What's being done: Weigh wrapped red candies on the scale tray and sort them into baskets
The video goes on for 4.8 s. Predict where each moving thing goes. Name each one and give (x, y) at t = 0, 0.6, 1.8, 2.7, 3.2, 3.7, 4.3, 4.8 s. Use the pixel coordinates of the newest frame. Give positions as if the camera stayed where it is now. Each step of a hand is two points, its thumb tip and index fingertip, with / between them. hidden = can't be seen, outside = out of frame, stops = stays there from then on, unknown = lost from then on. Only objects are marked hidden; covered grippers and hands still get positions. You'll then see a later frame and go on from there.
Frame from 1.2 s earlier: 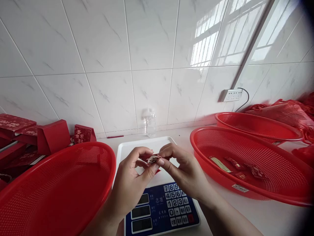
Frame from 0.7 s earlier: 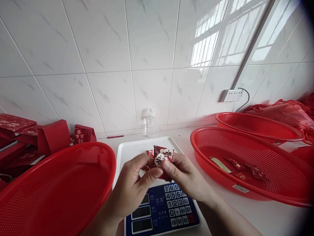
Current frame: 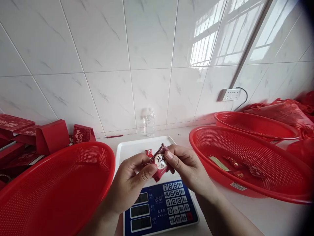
maroon candy packet with white label: (160, 163) (157, 166) (155, 156) (158, 173) (161, 174) (161, 175) (155, 167) (156, 162)
left hand: (157, 163)/(157, 177) (152, 157)/(148, 178) (148, 155)/(150, 153) (158, 177)/(157, 165) (159, 181)/(157, 197) (161, 182)/(152, 191) (153, 170)/(150, 162) (147, 159)/(141, 147)
right hand: (163, 152)/(166, 167) (157, 157)/(165, 173) (157, 158)/(157, 159) (162, 177)/(163, 178) (159, 179)/(162, 180) (160, 182)/(163, 184) (164, 169)/(165, 171) (169, 167)/(165, 173)

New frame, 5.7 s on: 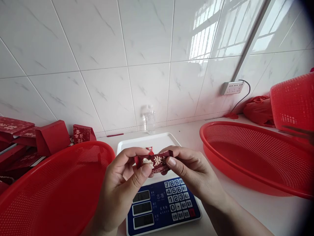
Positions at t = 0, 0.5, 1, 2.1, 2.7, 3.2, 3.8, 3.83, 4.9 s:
maroon candy packet with white label: (154, 163) (153, 153) (157, 157) (160, 173) (153, 162) (151, 165) (148, 154) (148, 155) (152, 152)
left hand: (149, 163)/(148, 153) (146, 153)/(145, 147) (150, 156)/(152, 148) (157, 162)/(158, 169) (148, 154)/(149, 167) (140, 151)/(146, 172) (152, 153)/(155, 167) (152, 153)/(155, 165) (154, 151)/(153, 166)
right hand: (165, 159)/(161, 167) (167, 148)/(167, 157) (165, 149)/(168, 159) (161, 151)/(162, 165) (150, 168)/(158, 172) (149, 172)/(155, 173) (162, 158)/(154, 157) (162, 159)/(155, 156) (157, 148)/(164, 165)

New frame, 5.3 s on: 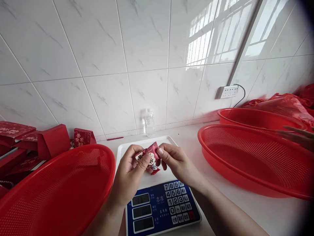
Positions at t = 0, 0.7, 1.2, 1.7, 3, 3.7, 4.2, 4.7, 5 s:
maroon candy packet with white label: (150, 156) (142, 170) hidden hidden hidden hidden hidden hidden hidden
red and black wrapped candy: (153, 170) (152, 161) (146, 149) (156, 157) (153, 161) (147, 153) (155, 154) (154, 156) (153, 161)
left hand: (148, 151)/(147, 154) (142, 156)/(143, 157) (152, 153)/(153, 144) (158, 157)/(156, 168) (156, 155)/(159, 162) (148, 149)/(152, 146) (155, 155)/(154, 157) (155, 153)/(159, 158) (155, 155)/(159, 162)
right hand: (155, 146)/(156, 161) (155, 163)/(148, 161) (153, 153)/(151, 145) (158, 143)/(163, 156) (154, 153)/(163, 168) (150, 157)/(156, 164) (159, 143)/(158, 153) (158, 149)/(157, 157) (156, 152)/(160, 164)

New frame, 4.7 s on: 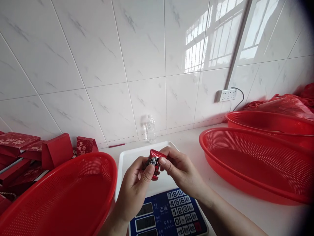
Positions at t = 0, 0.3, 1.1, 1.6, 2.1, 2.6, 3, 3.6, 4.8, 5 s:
red and black wrapped candy: (155, 163) (153, 169) (154, 169) (154, 172) (152, 174) (151, 166) (152, 165) (150, 173) (147, 166) (154, 171)
left hand: (155, 161)/(160, 165) (155, 163)/(160, 170) (161, 168)/(160, 165) (152, 161)/(154, 167) (148, 158)/(151, 168) (151, 164)/(150, 158) (154, 171)/(153, 157) (153, 183)/(150, 163) (150, 172)/(149, 160) (159, 176)/(155, 163)
right hand: (158, 157)/(158, 164) (156, 160)/(161, 171) (156, 156)/(164, 167) (154, 163)/(158, 167) (157, 157)/(158, 168) (147, 171)/(153, 175) (149, 174)/(158, 176) (154, 198)/(147, 167) (154, 183)/(151, 158) (152, 182)/(150, 162)

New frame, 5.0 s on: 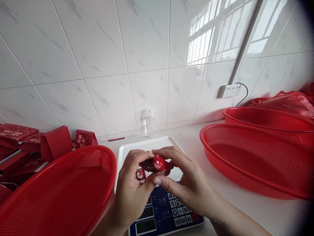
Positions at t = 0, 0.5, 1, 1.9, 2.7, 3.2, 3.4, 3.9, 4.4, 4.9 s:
red and black wrapped candy: (155, 165) (159, 169) (160, 172) (162, 174) (161, 174) (159, 171) (159, 170) (162, 171) (164, 174) (168, 181)
left hand: (160, 170)/(156, 157) (160, 173)/(160, 164) (163, 179)/(158, 166) (161, 180)/(162, 172) (147, 169)/(154, 159) (162, 177)/(155, 165) (163, 176)/(156, 164) (167, 178)/(167, 184) (170, 182)/(164, 197) (174, 190)/(158, 202)
right hand: (153, 176)/(151, 156) (161, 179)/(155, 161) (165, 182)/(155, 161) (165, 188)/(160, 168) (164, 185)/(154, 168) (164, 175)/(162, 176) (164, 175)/(160, 174) (168, 171)/(160, 170) (170, 179)/(171, 181) (176, 173)/(185, 189)

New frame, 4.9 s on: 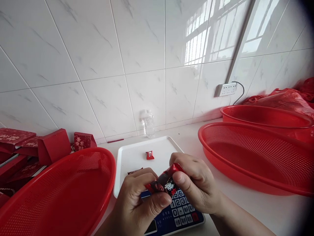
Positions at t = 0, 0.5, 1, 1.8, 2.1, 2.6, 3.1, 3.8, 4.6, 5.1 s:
red and black wrapped candy: (165, 182) (167, 183) (164, 179) (156, 173) (155, 172) (153, 166) (155, 166) (156, 166) (154, 162) (151, 173)
left hand: (172, 191)/(156, 204) (171, 193)/(156, 205) (166, 188)/(157, 205) (149, 167)/(149, 186) (149, 164)/(149, 185) (148, 158)/(148, 179) (145, 160)/(146, 179) (146, 162)/(147, 181) (148, 166)/(152, 162) (145, 162)/(149, 161)
right hand: (173, 174)/(182, 189) (174, 176)/(185, 191) (171, 172)/(182, 188) (159, 163)/(169, 184) (159, 163)/(165, 184) (155, 157)/(161, 176) (147, 169)/(162, 177) (147, 171)/(163, 176) (155, 167)/(152, 171) (144, 187)/(152, 190)

